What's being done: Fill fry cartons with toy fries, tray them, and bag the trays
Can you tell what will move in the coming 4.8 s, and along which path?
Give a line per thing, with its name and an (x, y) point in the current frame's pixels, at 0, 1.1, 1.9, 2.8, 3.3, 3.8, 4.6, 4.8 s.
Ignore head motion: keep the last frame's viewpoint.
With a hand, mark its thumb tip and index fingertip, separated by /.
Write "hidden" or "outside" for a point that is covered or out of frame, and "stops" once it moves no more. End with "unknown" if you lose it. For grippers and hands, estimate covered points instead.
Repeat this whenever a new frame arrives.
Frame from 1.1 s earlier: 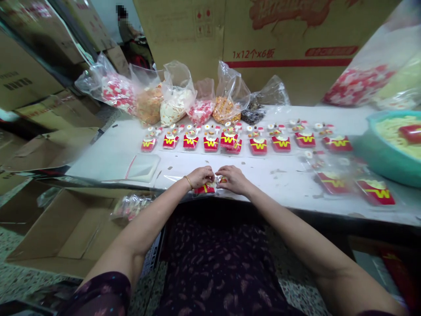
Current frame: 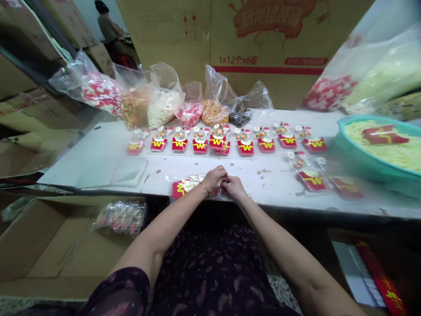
clear tray with red fry carton: (196, 187) (176, 164) stops
clear tray with red fry carton: (307, 174) (278, 181) (265, 180) (243, 186) (236, 189) stops
clear plastic sleeve bag: (194, 187) (176, 165) stops
clear plastic sleeve bag: hidden (120, 176) (195, 183) (189, 186) (192, 186) (198, 187) stops
left hand: (224, 176)/(229, 175) (133, 171)/(132, 168) (211, 185)/(211, 186) (214, 175)/(214, 176) (215, 178)/(222, 172) (218, 186)/(224, 182) (221, 182)/(224, 183) (221, 181)/(222, 182)
right hand: (220, 181)/(220, 184) (255, 185)/(252, 175) (260, 191)/(257, 167) (239, 200)/(235, 173) (237, 204)/(228, 176) (232, 194)/(228, 182) stops

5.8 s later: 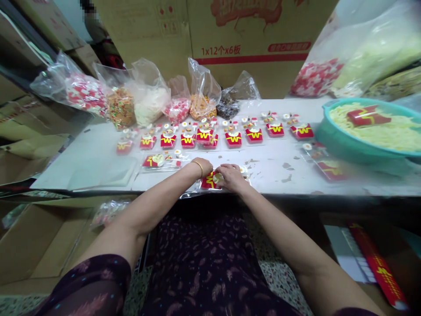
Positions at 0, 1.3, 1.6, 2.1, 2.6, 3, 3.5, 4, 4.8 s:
clear tray with red fry carton: (221, 179) (209, 180) (194, 184) (174, 156) (173, 153) stops
clear tray with red fry carton: (205, 133) (205, 133) (205, 133) (203, 130) (211, 146) (240, 166) (240, 171) (243, 170) (239, 168)
clear plastic sleeve bag: (189, 184) (206, 180) (194, 184) (174, 156) (173, 153) stops
clear plastic sleeve bag: hidden hidden hidden hidden (107, 174) (107, 174) (176, 181) (182, 180) (185, 185)
left hand: (208, 174)/(209, 175) (212, 191)/(210, 165) (193, 193)/(195, 168) (171, 168)/(169, 147) (121, 171)/(116, 164) (121, 174)/(123, 176) (197, 185)/(199, 186) (207, 180)/(207, 181) (205, 172)/(205, 174)
right hand: (216, 184)/(215, 173) (222, 181)/(222, 167) (203, 192)/(194, 165) (190, 146)/(193, 141) (203, 158)/(205, 161) (219, 178)/(223, 183) (247, 182)/(234, 159) (242, 181)/(240, 158) (236, 180)/(238, 157)

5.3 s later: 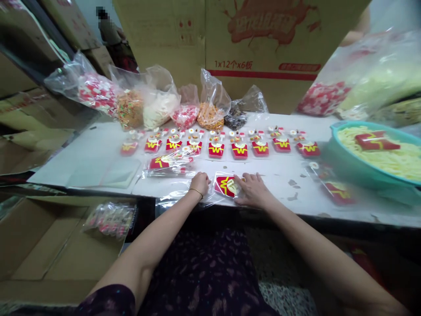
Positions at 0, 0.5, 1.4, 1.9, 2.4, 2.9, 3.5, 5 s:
clear tray with red fry carton: (170, 165) (170, 165) (170, 165) (170, 165) (170, 165) (170, 165) (170, 165) (79, 223)
clear tray with red fry carton: (180, 157) (180, 157) (180, 157) (180, 157) (180, 157) (180, 157) (180, 157) (75, 222)
clear tray with red fry carton: (235, 186) (233, 192) (229, 194) (227, 193) (223, 191) (208, 193) (189, 171) (47, 224)
clear plastic sleeve bag: (170, 167) (170, 167) (170, 167) (170, 167) (170, 167) (170, 167) (170, 167) (79, 223)
clear plastic sleeve bag: (180, 157) (180, 157) (180, 157) (180, 157) (180, 157) (180, 157) (180, 157) (75, 222)
clear plastic sleeve bag: (184, 195) (180, 193) (181, 196) (179, 196) (195, 193) (207, 193) (187, 170) (53, 223)
left hand: (209, 181)/(208, 181) (206, 180)/(207, 180) (203, 184)/(210, 177) (207, 191)/(209, 192) (218, 189)/(220, 191) (244, 185)/(247, 188) (151, 194)/(152, 191) (57, 223)/(67, 219)
right hand: (236, 200)/(234, 175) (236, 206)/(231, 180) (233, 206)/(224, 181) (233, 206)/(222, 180) (236, 185)/(236, 177) unknown

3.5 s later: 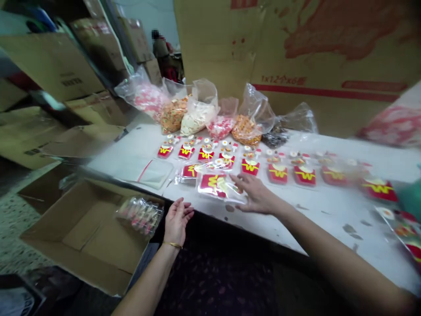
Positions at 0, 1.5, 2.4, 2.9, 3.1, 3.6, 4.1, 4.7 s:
clear tray with red fry carton: (197, 174) (121, 210) hidden hidden hidden hidden hidden hidden
clear tray with red fry carton: (210, 167) (108, 207) hidden hidden hidden hidden hidden hidden
clear tray with red fry carton: (222, 187) (99, 205) hidden hidden hidden hidden hidden hidden
clear tray with red fry carton: (207, 149) (207, 149) (207, 149) (204, 151) (200, 161) (252, 206) (249, 207) (247, 204)
clear plastic sleeve bag: (196, 176) (121, 210) hidden hidden hidden hidden hidden hidden
clear plastic sleeve bag: (210, 167) (108, 207) hidden hidden hidden hidden hidden hidden
clear plastic sleeve bag: (222, 187) (99, 205) hidden hidden hidden hidden hidden hidden
clear plastic sleeve bag: hidden (147, 173) (147, 173) (146, 173) (147, 173) (192, 192) (190, 194) (190, 199)
left hand: (182, 203)/(183, 199) (101, 206)/(108, 204) unknown
right hand: (234, 204)/(228, 174) (185, 209)/(180, 199) (187, 202)/(181, 195) (200, 161)/(201, 163) (194, 173)/(194, 177) (236, 224)/(236, 225) (266, 221)/(247, 193) (248, 221)/(250, 193)

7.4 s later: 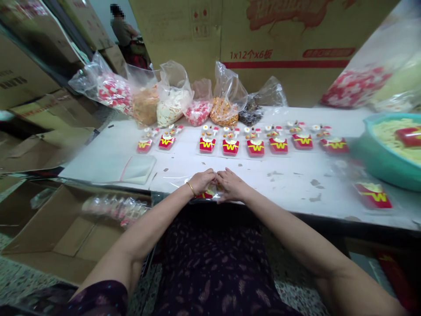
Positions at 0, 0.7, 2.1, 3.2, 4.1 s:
clear tray with red fry carton: (212, 189) (207, 183) (177, 171) (191, 161) (191, 161)
clear tray with red fry carton: (231, 142) (231, 142) (226, 162) hidden (258, 185)
clear plastic sleeve bag: (184, 187) (205, 183) (178, 171) (191, 161) (191, 161)
clear plastic sleeve bag: hidden hidden (124, 165) (121, 169) (212, 195)
left hand: (213, 182)/(215, 184) (237, 175)/(239, 175) (175, 186)/(179, 162) (142, 167)/(143, 168) (234, 181)/(233, 181)
right hand: (218, 202)/(212, 174) (228, 181)/(230, 182) (221, 177)/(219, 179) unknown

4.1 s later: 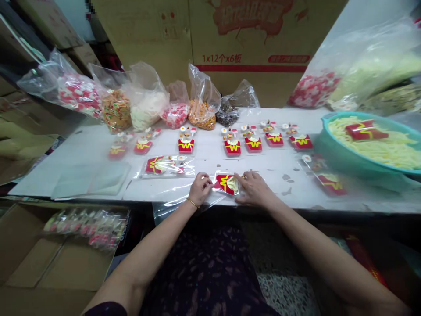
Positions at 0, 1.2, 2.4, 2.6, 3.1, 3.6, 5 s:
clear tray with red fry carton: (236, 185) (231, 191) (221, 188) (219, 188) (201, 192) (199, 195) (170, 162)
clear tray with red fry carton: (186, 141) (186, 141) (186, 141) (186, 141) (186, 141) (186, 141) (179, 133)
clear plastic sleeve bag: (184, 200) (177, 190) (184, 192) (186, 191) (200, 192) (197, 195) (170, 163)
left hand: (212, 183)/(211, 183) (202, 176)/(205, 178) (211, 185)/(214, 188) (210, 185)/(213, 189) (238, 184)/(241, 187) (162, 172)/(162, 166) (119, 180)/(118, 177)
right hand: (237, 198)/(235, 174) (235, 204)/(223, 179) (215, 194)/(212, 180) (225, 187)/(224, 175) (230, 187)/(230, 190) (217, 208)/(208, 180) (188, 138)/(171, 125)

